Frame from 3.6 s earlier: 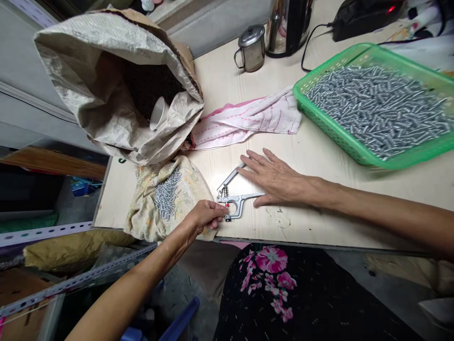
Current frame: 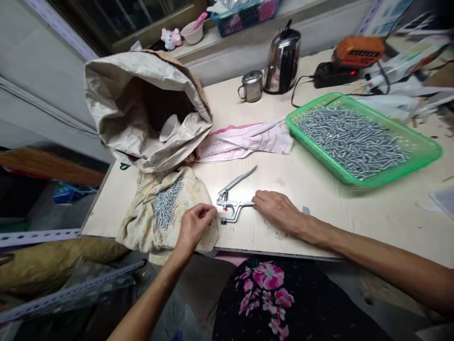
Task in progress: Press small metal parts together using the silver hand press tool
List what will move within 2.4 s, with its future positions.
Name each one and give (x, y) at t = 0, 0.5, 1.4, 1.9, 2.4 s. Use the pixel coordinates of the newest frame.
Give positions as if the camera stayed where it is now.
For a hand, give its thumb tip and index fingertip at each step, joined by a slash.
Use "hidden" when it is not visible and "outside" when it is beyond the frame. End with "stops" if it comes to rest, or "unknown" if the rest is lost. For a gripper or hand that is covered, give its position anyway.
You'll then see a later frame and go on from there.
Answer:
small metal pin: (214, 209) (223, 215) stops
left hand: (215, 209)/(214, 212) (225, 214)/(222, 219) stops
right hand: (260, 203)/(258, 210) (259, 202)/(258, 211) (259, 202)/(258, 211) (256, 204)/(257, 208) (253, 209)/(240, 176)

